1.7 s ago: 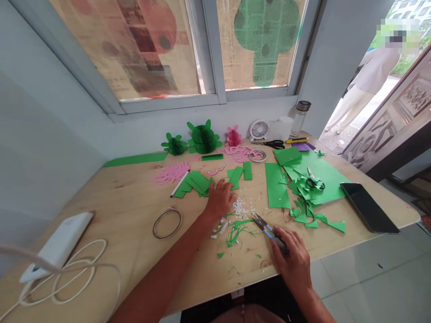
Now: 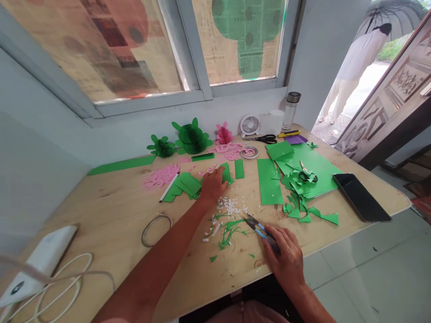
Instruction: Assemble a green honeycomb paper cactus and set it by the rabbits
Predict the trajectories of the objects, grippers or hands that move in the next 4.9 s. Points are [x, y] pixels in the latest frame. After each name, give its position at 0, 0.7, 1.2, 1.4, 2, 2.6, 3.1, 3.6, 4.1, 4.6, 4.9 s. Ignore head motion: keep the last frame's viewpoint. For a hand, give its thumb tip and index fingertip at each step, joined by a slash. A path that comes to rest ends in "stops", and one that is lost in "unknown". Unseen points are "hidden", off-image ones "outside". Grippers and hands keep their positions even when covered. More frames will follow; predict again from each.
left hand: [225, 183]/[226, 171] [224, 184]/[228, 182] [218, 186]/[224, 187] [219, 192]/[226, 194] [219, 197]/[227, 190] [202, 192]/[211, 186] [213, 207]/[218, 200] [230, 211]/[235, 201] [236, 200]/[241, 193] [240, 198]/[244, 193] [238, 194]/[239, 194]

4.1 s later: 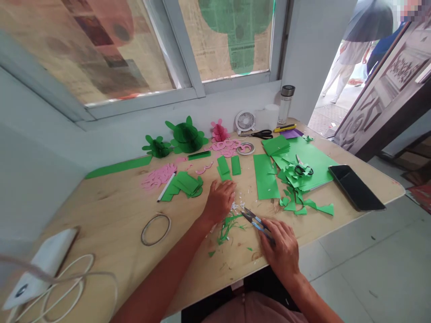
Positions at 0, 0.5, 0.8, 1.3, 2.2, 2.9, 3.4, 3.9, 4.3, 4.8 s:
blue-handled thread snips: [257, 224] [258, 223] [257, 223] [258, 224] [287, 213] [294, 210] [294, 208] stops
left hand: [233, 196]/[238, 189] [236, 194]/[241, 189] [234, 190]/[236, 191] [246, 168]/[246, 173] [265, 191]/[264, 191] [246, 198]/[244, 201] [244, 201]/[255, 196] [248, 200]/[256, 196] [232, 194]/[242, 187] [246, 200]/[253, 193]
right hand: [262, 231]/[260, 222] [263, 231]/[260, 222] [263, 231]/[260, 222] [264, 231]/[261, 222] [290, 223]/[291, 214] [299, 218]/[300, 212] [299, 219]/[299, 211] stops

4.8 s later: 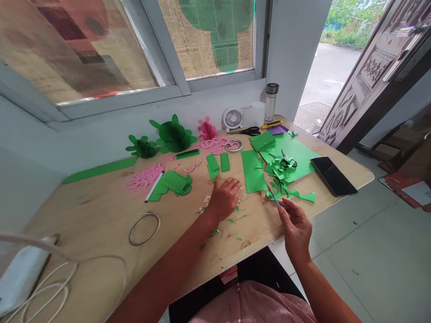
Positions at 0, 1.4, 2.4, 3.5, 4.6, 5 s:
blue-handled thread snips: [275, 199] [274, 200] [272, 201] [269, 203] [268, 205] [266, 206]
pile of green and white paper scraps: [218, 214] [219, 206] [217, 207] [209, 212] [220, 211] [225, 211]
left hand: [235, 194]/[242, 187] [238, 218]/[238, 203] [233, 210]/[232, 201] [251, 224]/[248, 205] [201, 197]/[205, 189] [219, 190]/[225, 182]

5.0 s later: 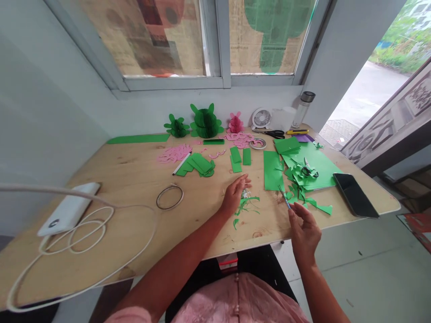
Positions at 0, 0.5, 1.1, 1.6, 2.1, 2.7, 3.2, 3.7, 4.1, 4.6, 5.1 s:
blue-handled thread snips: [287, 203] [285, 202] [283, 204] [302, 194] [300, 196] [294, 192] [301, 200] stops
left hand: [242, 180]/[246, 175] [246, 209]/[254, 204] [244, 183]/[249, 180] [230, 191]/[234, 192] [227, 191]/[230, 192] [228, 191]/[232, 194] [227, 189]/[232, 193] [235, 196]/[242, 174] [217, 214]/[230, 192] [167, 208]/[172, 207] [195, 177]/[198, 174]
right hand: [291, 211]/[294, 205] [288, 211]/[290, 206] [286, 211]/[288, 205] [302, 200]/[303, 194] [298, 197]/[295, 196] [291, 195]/[289, 192] [299, 176]/[296, 177] [232, 204]/[222, 184] [223, 190]/[217, 169] [241, 231]/[237, 219] [254, 227]/[250, 216]

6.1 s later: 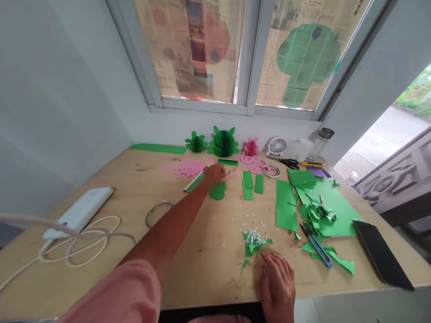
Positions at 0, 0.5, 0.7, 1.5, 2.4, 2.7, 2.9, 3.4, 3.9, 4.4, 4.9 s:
curvy pink paper cutout: [224, 194] [219, 207] [214, 216] [227, 229] [230, 242] [230, 242] [231, 241] [239, 240] [233, 241] [225, 240] [225, 238]
folded green paper strip: hidden hidden hidden hidden hidden hidden [201, 191] [206, 231] [222, 240] stops
pile of green and white paper scraps: [255, 240] [253, 236] [254, 233] [257, 231] stops
right hand: [266, 271]/[261, 256] [235, 267]/[228, 255] [239, 251]/[236, 239] [233, 248]/[230, 234] [230, 266]/[223, 264] [230, 266]/[223, 264] [232, 265]/[225, 265] [239, 263]/[234, 259] [233, 263]/[228, 261] [228, 253]/[222, 258] [229, 250]/[224, 255]

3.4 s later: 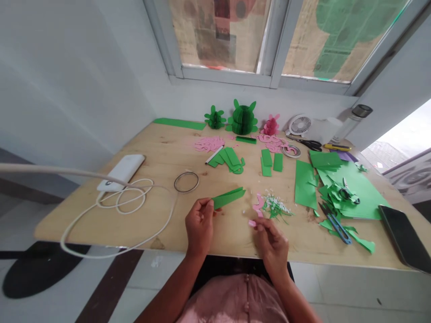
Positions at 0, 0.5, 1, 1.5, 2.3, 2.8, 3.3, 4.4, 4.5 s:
curvy pink paper cutout: [258, 209] [253, 209] [243, 208] stops
folded green paper strip: [228, 197] [243, 207] stops
left hand: [213, 201]/[215, 203] [231, 220]/[237, 215] [235, 221]/[242, 216] stops
right hand: [259, 226]/[254, 223] [254, 226]/[249, 224] [248, 218]/[242, 222] [249, 216]/[243, 220] [248, 218]/[243, 219] [251, 222]/[244, 216] [247, 224]/[243, 216] stops

